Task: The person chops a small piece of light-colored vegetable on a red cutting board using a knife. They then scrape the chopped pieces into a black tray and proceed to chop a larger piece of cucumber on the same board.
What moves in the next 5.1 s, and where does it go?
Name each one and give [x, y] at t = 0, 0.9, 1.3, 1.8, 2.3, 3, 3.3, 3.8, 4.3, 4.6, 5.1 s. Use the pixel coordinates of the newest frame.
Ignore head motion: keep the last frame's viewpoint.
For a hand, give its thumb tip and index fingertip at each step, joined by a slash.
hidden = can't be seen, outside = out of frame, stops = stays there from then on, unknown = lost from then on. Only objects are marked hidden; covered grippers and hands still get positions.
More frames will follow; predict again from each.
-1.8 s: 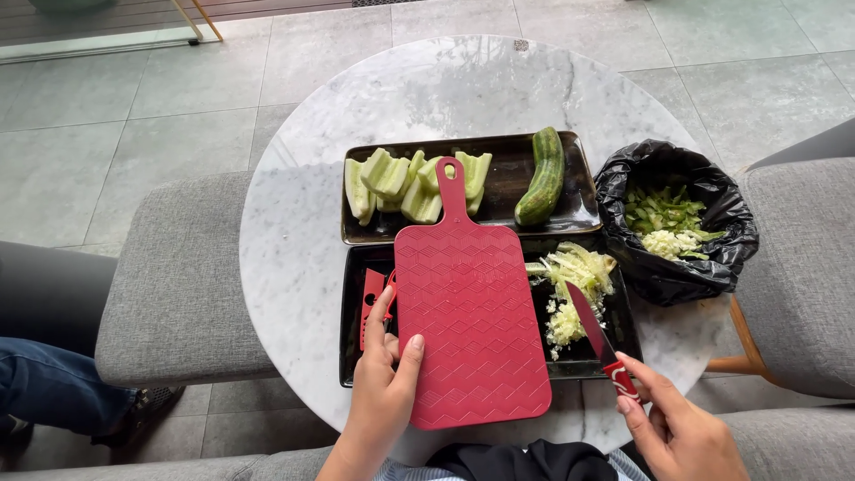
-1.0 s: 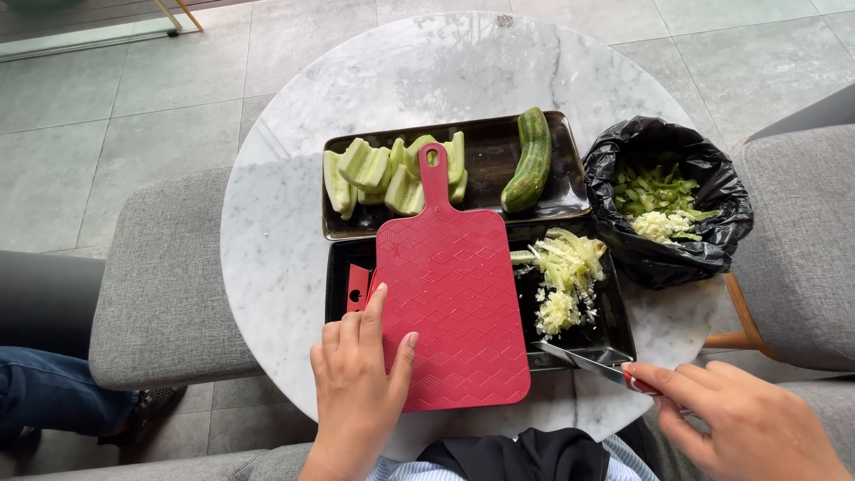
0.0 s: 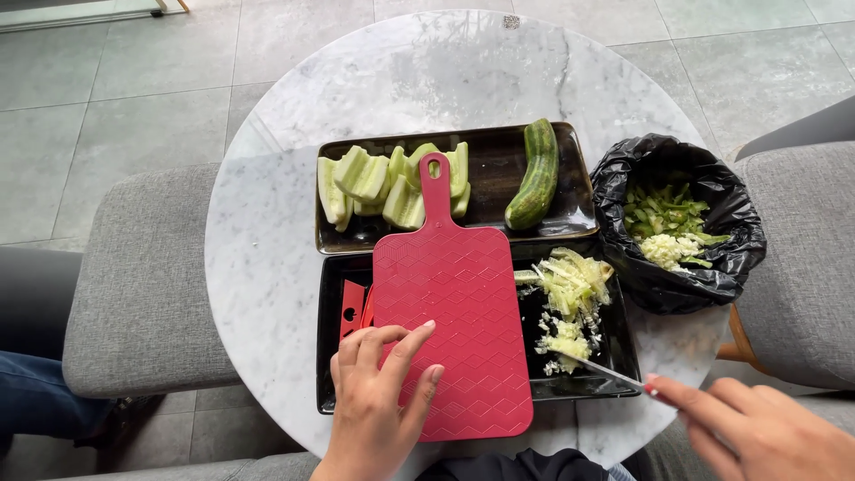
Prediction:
red-handled knife: [625, 379] [690, 380] [682, 369] [685, 365] [645, 349] [665, 360] [668, 369] [669, 369] [665, 365] [670, 370] [672, 373]
bunch of pale cucumber strips: [564, 274] hidden hidden hidden [458, 313] hidden hidden hidden [484, 313] [496, 313] [492, 311]
left hand: [434, 368]/[428, 327] [556, 262]/[560, 267] [564, 260]/[561, 267] [538, 255]/[538, 270] [440, 331]/[445, 304] [510, 298]/[521, 304] [529, 285]/[527, 292] [512, 274]/[534, 278] [461, 306]/[458, 320] [496, 305]/[482, 309] [557, 270]/[557, 281]
right hand: [689, 426]/[652, 378] [727, 425]/[714, 375] [719, 416]/[706, 363] [724, 409]/[708, 359] [684, 386]/[665, 339] [707, 390]/[683, 354] [709, 406]/[690, 364] [713, 408]/[693, 364] [705, 402]/[683, 357] [712, 402]/[686, 366] [717, 402]/[696, 366]

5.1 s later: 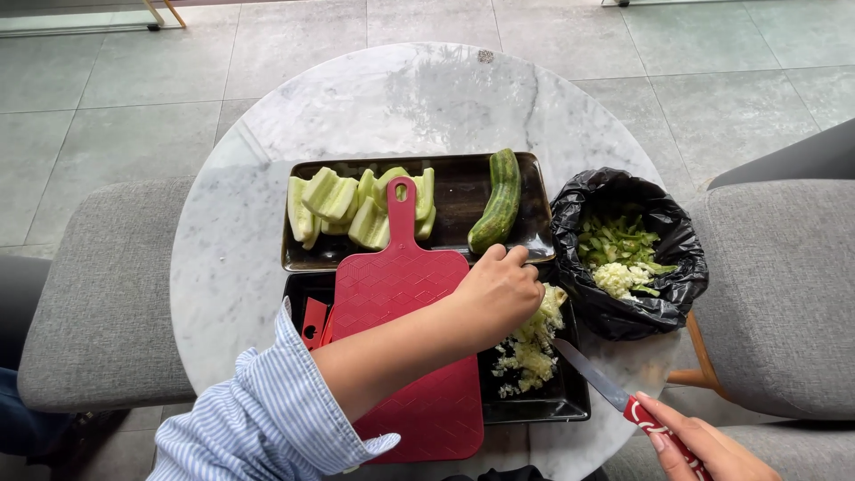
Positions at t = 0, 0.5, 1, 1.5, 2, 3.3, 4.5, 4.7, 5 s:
red-handled knife: [619, 400] [615, 397] [614, 389] [576, 372] [501, 367] [481, 368] [471, 363] [476, 359] [506, 361]
bunch of pale cucumber strips: [445, 333] [440, 332] [436, 330] [426, 334] [427, 333] [437, 331] [436, 333] stops
left hand: [515, 295]/[515, 305] [496, 302]/[510, 310] [412, 314]/[406, 330] [410, 353]/[406, 309] [423, 352]/[405, 308] [436, 342]/[422, 334] [431, 335]/[426, 327] [430, 344]/[427, 327] [427, 355]/[417, 351]
right hand: [658, 429]/[640, 393] [654, 431]/[633, 393] [649, 423]/[631, 381] [614, 404]/[595, 372] [532, 408]/[519, 367] [501, 421]/[493, 375] [491, 416]/[479, 372] [499, 415]/[489, 369] [531, 416]/[528, 368]

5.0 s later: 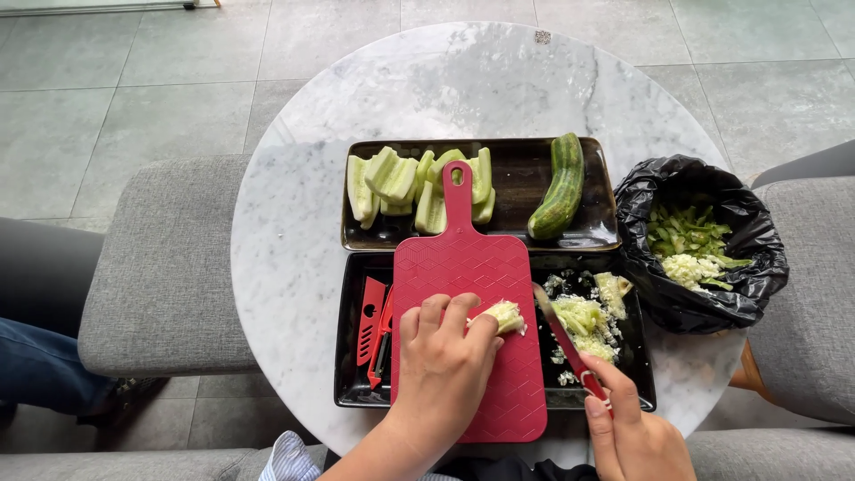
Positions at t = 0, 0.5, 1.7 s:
red-handled knife: [568, 347] [549, 359] [550, 361]
bunch of pale cucumber strips: [500, 318] [491, 308] [486, 291]
left hand: [495, 337]/[485, 332] [495, 327]/[482, 326] [507, 318]/[507, 336]
right hand: [596, 404]/[591, 356] [595, 419]/[577, 370] [583, 422]/[566, 375]

